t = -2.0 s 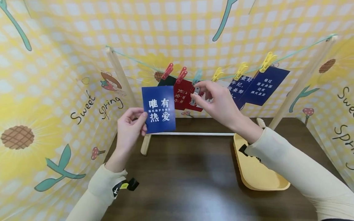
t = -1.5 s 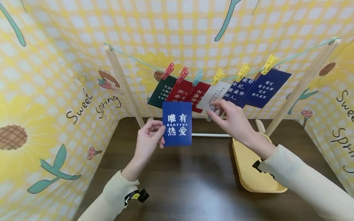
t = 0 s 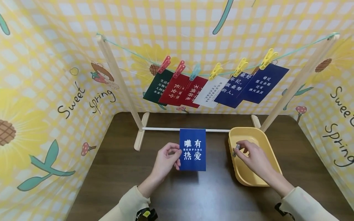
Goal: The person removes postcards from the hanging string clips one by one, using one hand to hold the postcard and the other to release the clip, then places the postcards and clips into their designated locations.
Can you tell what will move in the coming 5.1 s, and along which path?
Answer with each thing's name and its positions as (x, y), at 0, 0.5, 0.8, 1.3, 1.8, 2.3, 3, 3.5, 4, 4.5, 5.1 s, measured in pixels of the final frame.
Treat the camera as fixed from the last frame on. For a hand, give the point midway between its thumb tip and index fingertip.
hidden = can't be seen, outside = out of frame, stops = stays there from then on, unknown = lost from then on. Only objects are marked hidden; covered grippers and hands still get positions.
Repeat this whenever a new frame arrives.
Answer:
blue postcard with large white characters: (192, 150) (196, 159) (197, 164) (197, 169) (197, 172) (196, 174) stops
gray clothespin: (236, 150) (241, 151) (244, 152) (245, 162) (246, 170) (247, 172) stops
left hand: (176, 149) (180, 157) (182, 162) (181, 167) (181, 171) (180, 173) (181, 174) (181, 174) (181, 173) (178, 172) (158, 129)
right hand: (229, 147) (233, 147) (236, 148) (236, 156) (236, 165) (236, 166) (237, 167) (237, 167) (237, 167) (237, 160) (219, 137)

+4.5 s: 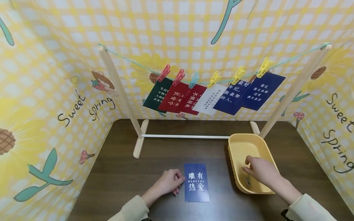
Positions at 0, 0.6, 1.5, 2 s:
left hand: (178, 179) (158, 135) (139, 99) (144, 96)
right hand: (237, 166) (219, 143) (191, 77) (165, 68)

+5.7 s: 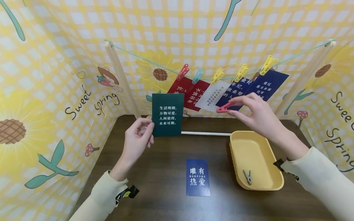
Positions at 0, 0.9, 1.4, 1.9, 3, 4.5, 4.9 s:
dark green postcard: (168, 115) (182, 135) (187, 142) (194, 156) (197, 176) stops
red clothespin: (223, 109) (234, 140) (242, 147) (246, 151) (251, 162) (259, 177) (258, 178)
left hand: (148, 124) (165, 145) (171, 150) (178, 161) (181, 177) stops
right hand: (222, 109) (231, 138) (236, 145) (240, 148) (243, 159) (248, 175) (247, 173)

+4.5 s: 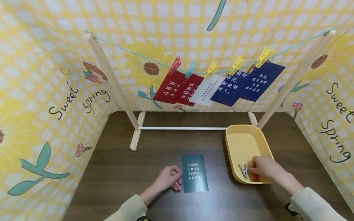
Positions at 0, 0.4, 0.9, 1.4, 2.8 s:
left hand: (177, 174) (177, 175) (174, 169) (166, 142) (153, 91)
right hand: (244, 170) (243, 168) (242, 160) (227, 148) (173, 62)

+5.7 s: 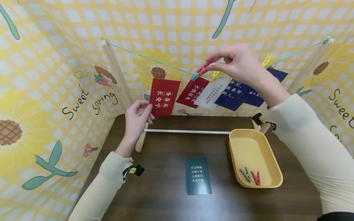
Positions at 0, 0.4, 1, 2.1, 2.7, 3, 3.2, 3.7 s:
red postcard: (164, 97) (169, 103) (179, 121) (192, 139) (194, 146) (196, 156) (196, 160) (196, 169)
red clothespin: (205, 68) (218, 82) (231, 109) (244, 137) (252, 146) (254, 156) (255, 159) (253, 164)
left hand: (147, 104) (153, 110) (162, 127) (175, 144) (177, 149) (179, 158) (180, 162) (181, 170)
right hand: (200, 65) (215, 81) (226, 109) (237, 137) (242, 144) (243, 154) (244, 156) (243, 160)

